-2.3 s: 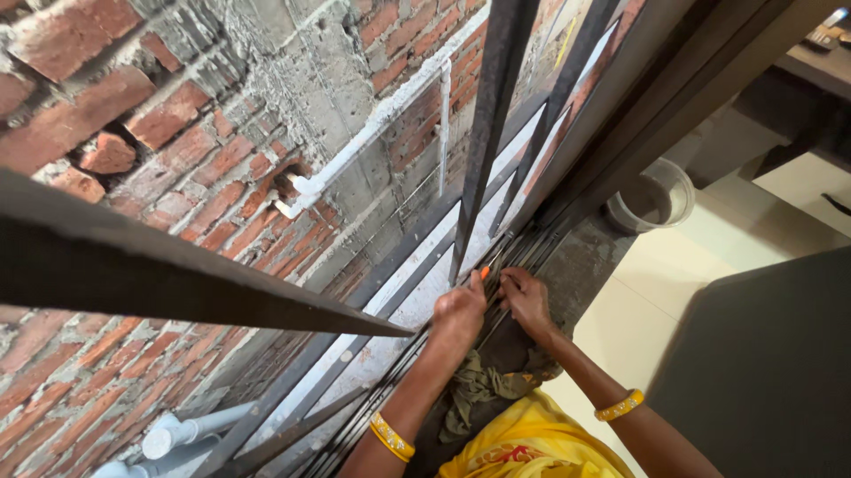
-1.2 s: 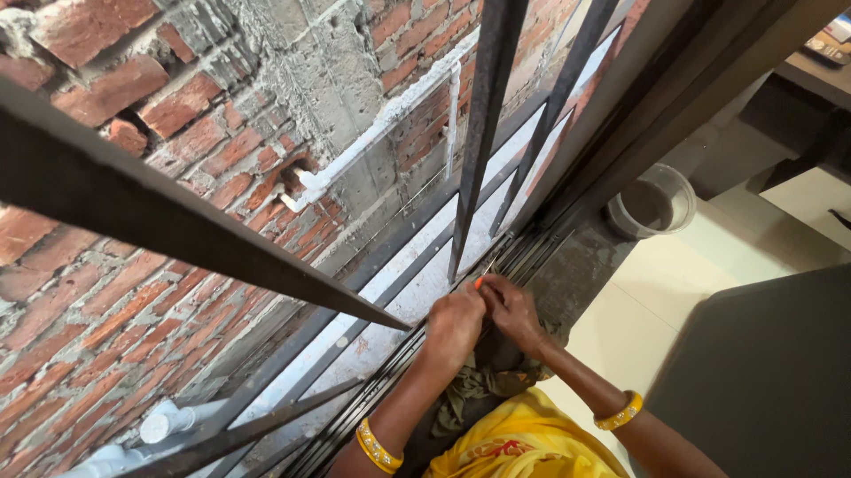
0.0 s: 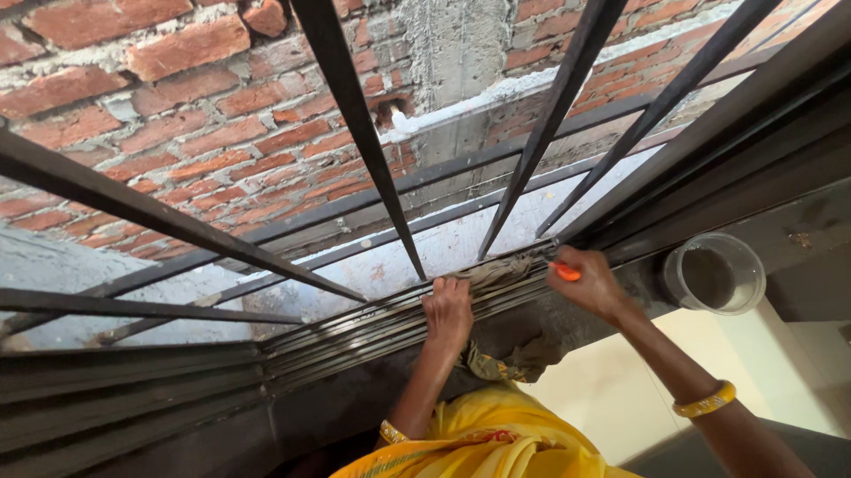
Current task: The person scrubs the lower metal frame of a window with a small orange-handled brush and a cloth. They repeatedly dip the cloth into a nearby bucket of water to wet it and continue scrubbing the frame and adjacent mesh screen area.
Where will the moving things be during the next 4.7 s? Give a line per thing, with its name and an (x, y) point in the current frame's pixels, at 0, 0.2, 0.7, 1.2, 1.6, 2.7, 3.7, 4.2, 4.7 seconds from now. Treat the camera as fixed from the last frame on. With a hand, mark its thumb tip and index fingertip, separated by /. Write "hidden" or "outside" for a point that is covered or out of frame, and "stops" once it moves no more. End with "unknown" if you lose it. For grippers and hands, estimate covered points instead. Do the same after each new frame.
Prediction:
orange-handled knife: (561, 268) (550, 271) (567, 251) (570, 244) (569, 243) (577, 240) (533, 252) (519, 254) (492, 262)
olive-grey cloth rag: (495, 325) (500, 324) (506, 321) (507, 312) (500, 317) (506, 306) (494, 308) (501, 311) (490, 328)
left hand: (466, 294)/(466, 289) (472, 294)/(472, 292) (481, 282)/(478, 278) (507, 282)/(499, 282) (549, 285)/(543, 282) (498, 275)/(493, 273) (449, 272)/(445, 271) (471, 279)/(466, 276) (530, 288)/(522, 286)
right hand: (550, 270)/(562, 268) (538, 274)/(551, 274) (569, 251)/(568, 254) (569, 246)/(566, 248) (574, 241)/(569, 243) (602, 249)/(593, 241) (562, 259)/(561, 255) (546, 264)/(539, 263) (522, 268)/(514, 263)

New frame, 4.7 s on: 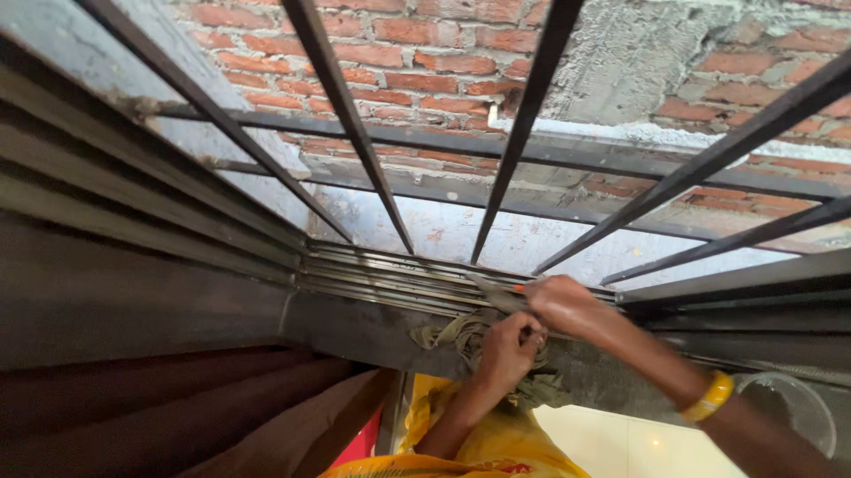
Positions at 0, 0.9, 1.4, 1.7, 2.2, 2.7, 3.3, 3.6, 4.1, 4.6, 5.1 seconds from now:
orange-handled knife: (517, 288) (496, 287) (485, 287) (506, 289) (493, 282) (445, 279) (421, 276) (426, 275) (447, 269) (423, 264) (410, 265)
olive-grey cloth rag: (481, 345) (506, 350) (501, 351) (500, 343) (498, 339) (482, 350) (477, 348) (478, 346) (475, 332) (467, 328) (466, 333)
left hand: (537, 331)/(531, 325) (473, 291)/(471, 293) (462, 285)/(458, 287) (469, 287)/(461, 281) (455, 295)/(452, 281) (402, 294)/(399, 283) (407, 296)/(403, 285) (405, 293)/(401, 282) (382, 260)/(373, 262) (380, 248)/(378, 256) (376, 253)/(374, 262)
right hand: (543, 309)/(538, 300) (518, 305)/(513, 298) (506, 305)/(503, 296) (526, 310)/(526, 300) (516, 299)/(514, 296) (474, 279)/(471, 272) (441, 292)/(441, 287) (447, 290)/(444, 283) (468, 285)/(465, 279) (442, 278)/(441, 276) (431, 285)/(433, 279)

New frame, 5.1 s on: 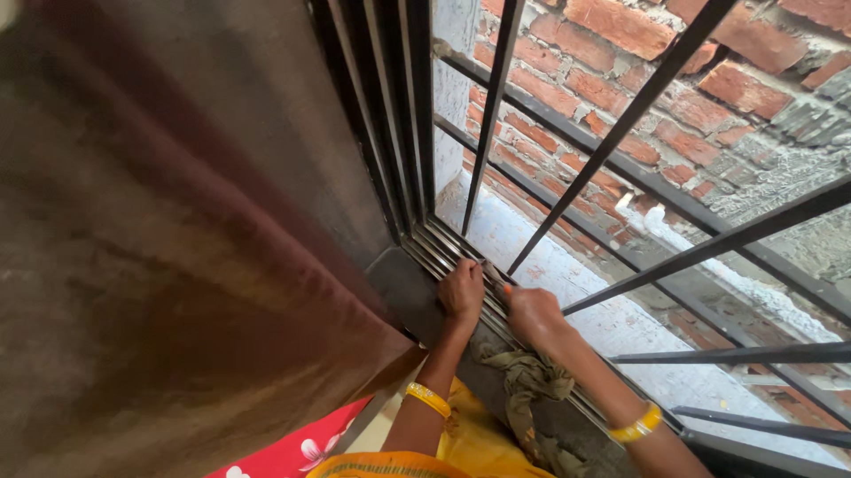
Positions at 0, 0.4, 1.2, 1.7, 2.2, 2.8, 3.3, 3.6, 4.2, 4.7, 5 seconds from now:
orange-handled knife: (505, 288) (524, 303) (525, 291) (525, 297) (526, 296) (526, 292) (511, 283) (493, 270) (484, 264) (495, 268) (481, 257)
olive-grey cloth rag: (527, 374) (516, 358) (523, 359) (526, 364) (523, 360) stops
left hand: (479, 262)/(472, 268) (459, 241)/(453, 244) (459, 242)/(453, 245) (461, 248)/(453, 250) (462, 243)/(456, 249) (457, 242)/(449, 249) (466, 248)/(456, 255) (463, 251)/(457, 257) (459, 249)/(453, 256) (460, 249)/(454, 254) (463, 245)/(458, 250)
right hand: (516, 315)/(519, 310) (536, 324)/(539, 317) (535, 321)/(539, 308) (534, 325)/(540, 309) (534, 322)/(539, 310) (530, 313)/(537, 307) (521, 303)/(524, 299) (501, 286)/(504, 285) (492, 281)/(496, 280) (495, 278)/(504, 284) (487, 273)/(490, 273)

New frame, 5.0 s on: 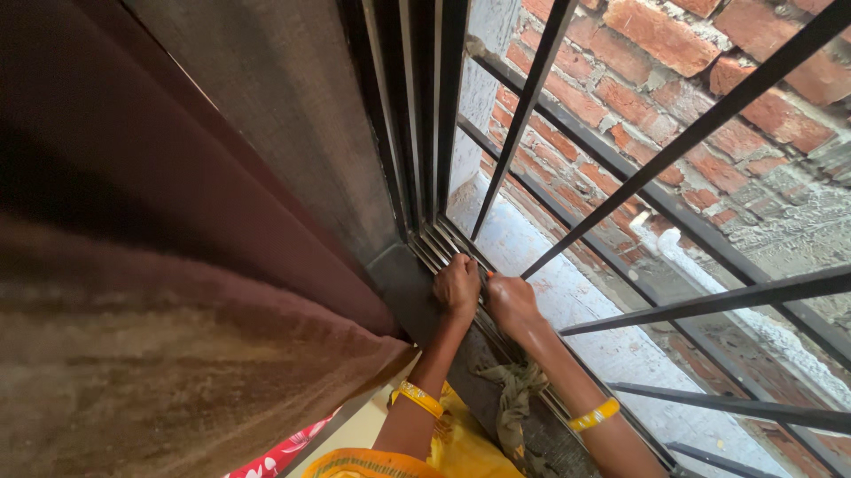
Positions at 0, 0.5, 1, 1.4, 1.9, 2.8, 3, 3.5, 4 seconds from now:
orange-handled knife: (489, 274) (481, 273) (470, 269) (463, 264) (464, 264) (475, 276) (500, 291) (479, 267) (469, 267)
olive-grey cloth rag: (516, 382) (513, 382) (510, 381) (511, 390) (507, 389) (512, 386) (516, 371) (519, 378) (506, 364)
left hand: (473, 258)/(467, 263) (465, 258)/(461, 261) (455, 257)/(451, 261) (454, 260)/(450, 264) (455, 261)/(451, 263) (452, 255)/(448, 257) (444, 237)/(438, 240) (448, 247)/(443, 249) (448, 250)/(444, 254)
right hand: (493, 291)/(496, 292) (485, 289)/(489, 292) (472, 284)/(477, 287) (465, 282)/(469, 285) (461, 283)/(467, 283) (477, 294)/(481, 292) (503, 315)/(508, 306) (478, 274)/(486, 284) (468, 274)/(476, 283)

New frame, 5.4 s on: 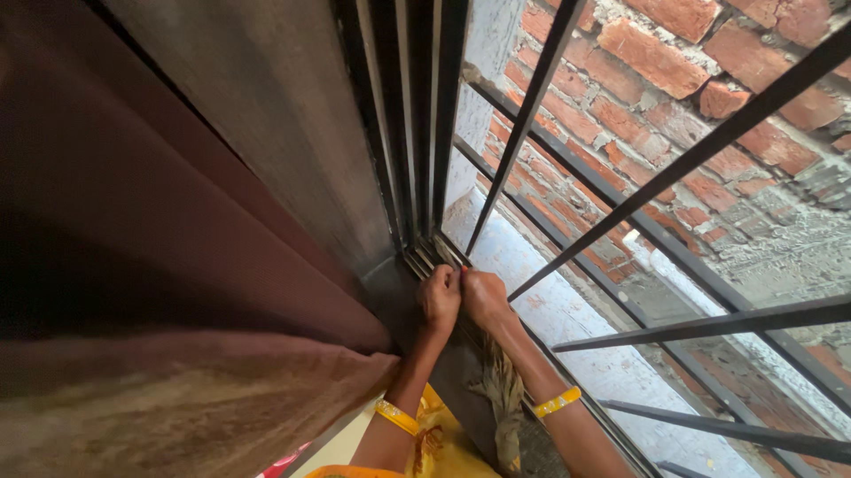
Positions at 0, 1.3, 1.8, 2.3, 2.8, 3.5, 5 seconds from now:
orange-handled knife: (463, 268) (464, 269) (470, 269) (463, 268) (484, 282) (475, 274) (476, 276)
olive-grey cloth rag: (500, 377) (496, 371) (504, 378) (503, 382) (502, 371) (517, 385) (505, 374)
left hand: (455, 271)/(451, 274) (449, 262)/(439, 265) (450, 255)/(444, 258) (453, 265)/(448, 268) (444, 246)/(439, 248) (456, 257)/(450, 258) (457, 273)/(452, 273)
right hand: (464, 281)/(469, 287) (466, 281)/(469, 287) (468, 285)/(471, 286) (462, 282)/(467, 285) (486, 302)/(490, 302) (477, 285)/(480, 287) (478, 293)/(482, 293)

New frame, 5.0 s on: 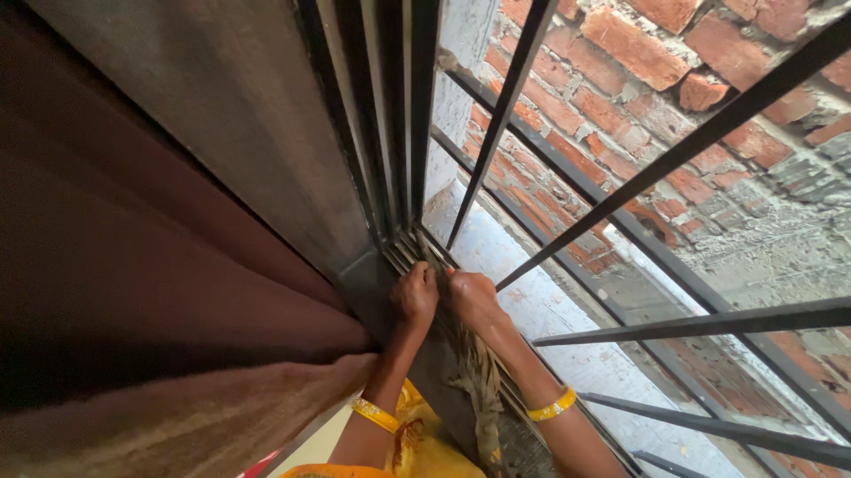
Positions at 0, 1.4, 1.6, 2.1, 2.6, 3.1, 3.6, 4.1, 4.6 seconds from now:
orange-handled knife: (449, 270) (454, 273) (461, 292) (465, 294) (464, 297) (447, 282) (445, 285) (483, 347) (561, 423)
olive-grey cloth rag: (477, 366) (466, 361) (459, 357) (460, 356) (460, 355) (461, 363) (461, 368) (464, 367) (502, 364)
left hand: (431, 267)/(427, 267) (434, 271)/(431, 271) (426, 272)/(422, 273) (426, 277)/(421, 277) (428, 252)/(416, 249) (407, 232)/(401, 234) (429, 265)/(426, 272) (459, 322)/(455, 319) (533, 400)/(532, 392)
right hand: (452, 286)/(455, 287) (453, 285)/(460, 289) (460, 298)/(470, 306) (462, 301)/(473, 309) (462, 306)/(473, 311) (448, 299)/(454, 298) (448, 305)/(455, 301) (483, 362)/(491, 366) (564, 450)/(574, 450)

